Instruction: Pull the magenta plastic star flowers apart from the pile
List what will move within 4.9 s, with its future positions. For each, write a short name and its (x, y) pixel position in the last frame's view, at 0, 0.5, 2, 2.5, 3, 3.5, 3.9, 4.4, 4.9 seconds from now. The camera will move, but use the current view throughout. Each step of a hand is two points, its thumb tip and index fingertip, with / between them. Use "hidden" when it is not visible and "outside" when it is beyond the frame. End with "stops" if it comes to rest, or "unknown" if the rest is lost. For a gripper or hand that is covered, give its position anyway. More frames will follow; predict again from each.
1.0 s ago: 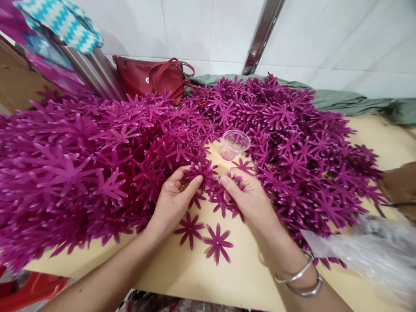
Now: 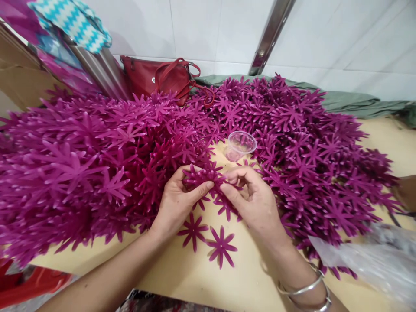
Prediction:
stack of magenta star flowers: (202, 179) (199, 172) (190, 170) (190, 171) (191, 167) (189, 170) stops
left hand: (213, 181)/(201, 173) (204, 173)/(201, 168) (195, 167)/(191, 163) (195, 167)/(192, 163) (193, 164)/(186, 157) (195, 166)/(189, 160) stops
right hand: (220, 182)/(226, 182) (234, 172)/(239, 172) (227, 174)/(223, 172) (231, 174)/(221, 171) (229, 174)/(224, 168) (227, 174)/(227, 170) (239, 170)/(230, 186) (222, 184)/(218, 179) (226, 174)/(226, 172)

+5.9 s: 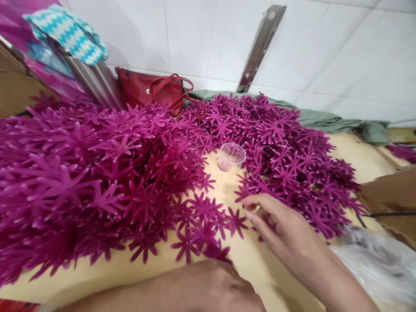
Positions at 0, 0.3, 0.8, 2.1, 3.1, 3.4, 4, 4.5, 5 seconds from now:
stack of magenta star flowers: hidden hidden (198, 193) (179, 184) (199, 194) (185, 186) (196, 186) (194, 183) (197, 186)
left hand: outside (235, 254)/(238, 259) (205, 191)/(198, 186) (185, 182)/(182, 176) (210, 192)/(200, 191) (197, 184)/(191, 179) (199, 183)/(194, 171) (191, 178)/(191, 169) (197, 183)/(192, 180)
right hand: (245, 211)/(240, 207) (223, 206)/(207, 199) (215, 195)/(218, 182) (220, 190)/(222, 196) (212, 194)/(214, 197) (230, 183)/(231, 183) (199, 213)/(206, 186) (203, 208)/(201, 209) (253, 168)/(231, 170)

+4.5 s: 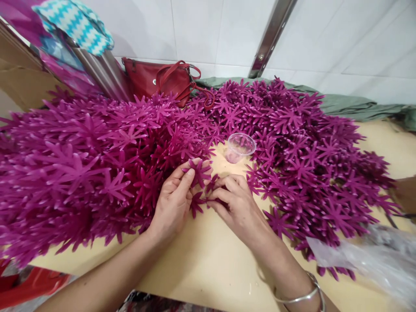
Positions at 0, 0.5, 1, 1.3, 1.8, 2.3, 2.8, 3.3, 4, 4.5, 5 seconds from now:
stack of magenta star flowers: (200, 173) (202, 177) (202, 178) (204, 182) (213, 185) (218, 186) (201, 177) (212, 185) (208, 184) (219, 182) (209, 182)
left hand: (196, 168)/(197, 160) (202, 174)/(198, 171) (201, 173)/(199, 166) (209, 179)/(202, 175) (214, 184)/(210, 178) (219, 187)/(217, 180) (202, 175)/(203, 174) (215, 184)/(210, 192) (201, 182)/(201, 168) (218, 186)/(214, 177) (208, 179)/(205, 177)
right hand: (209, 200)/(207, 200) (264, 159)/(239, 162) (230, 177)/(230, 180) (227, 180)/(224, 170) (225, 184)/(223, 186) (220, 183)/(222, 193) (232, 174)/(230, 184) (222, 185)/(222, 182) (227, 181)/(228, 173) (226, 182)/(225, 184) (233, 185)/(223, 176)

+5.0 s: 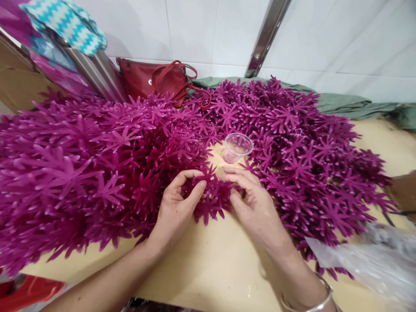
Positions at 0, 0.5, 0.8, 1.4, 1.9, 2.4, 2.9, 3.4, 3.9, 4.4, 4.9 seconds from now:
stack of magenta star flowers: (205, 183) (201, 179) (210, 186) (203, 187) (200, 176) (212, 186) hidden hidden hidden hidden hidden
left hand: (205, 180)/(202, 178) (199, 177)/(197, 161) (211, 183)/(205, 177) (213, 184)/(208, 186) (203, 177)/(201, 167) (216, 188)/(208, 186) (197, 170)/(197, 168) (212, 187)/(205, 178) (207, 188)/(207, 176) (228, 213)/(238, 206) (217, 203)/(227, 191)
right hand: (231, 186)/(220, 177) (235, 178)/(228, 173) (215, 190)/(217, 176) (232, 176)/(229, 174) (236, 175)/(233, 171) (218, 186)/(217, 185) (233, 179)/(231, 175) (263, 167)/(258, 164) (243, 188)/(240, 188) (249, 177)/(240, 174) (239, 181)/(234, 176)

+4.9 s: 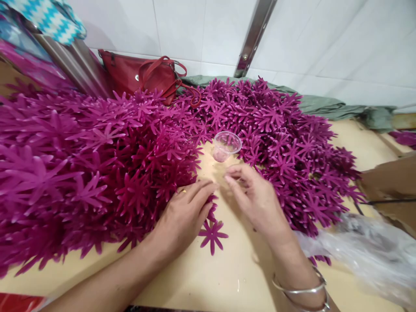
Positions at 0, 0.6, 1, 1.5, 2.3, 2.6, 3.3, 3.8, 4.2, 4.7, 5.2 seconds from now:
left hand: (207, 201)/(217, 189) (230, 233)/(233, 224) (195, 202)/(198, 206) (199, 193)/(204, 180) (204, 198)/(205, 194) (198, 190)/(199, 172) (186, 170)/(186, 166) (181, 169)/(187, 170) (189, 173)/(191, 165) (202, 184)/(197, 181) (199, 183)/(197, 177)
right hand: (229, 179)/(224, 174) (230, 177)/(222, 179) (225, 177)/(220, 170) (219, 185)/(217, 185) (214, 151)/(215, 151) (208, 152)/(214, 153) (204, 145)/(213, 146) (184, 204)/(181, 189) (209, 186)/(201, 179) (206, 185)/(202, 173) (205, 185)/(204, 168)

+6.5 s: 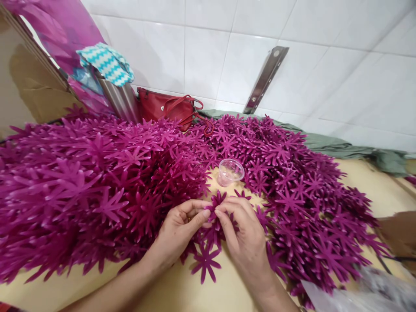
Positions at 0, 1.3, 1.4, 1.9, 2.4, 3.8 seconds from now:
left hand: (214, 211)/(212, 207) (199, 198)/(197, 197) (199, 198)/(197, 197) (196, 197)/(195, 194) (209, 211)/(210, 206) (191, 196)/(192, 194)
right hand: (221, 211)/(216, 213) (234, 196)/(234, 193) (232, 197)/(232, 194) (216, 212)/(218, 202) (217, 213)/(215, 207) (229, 200)/(232, 203)

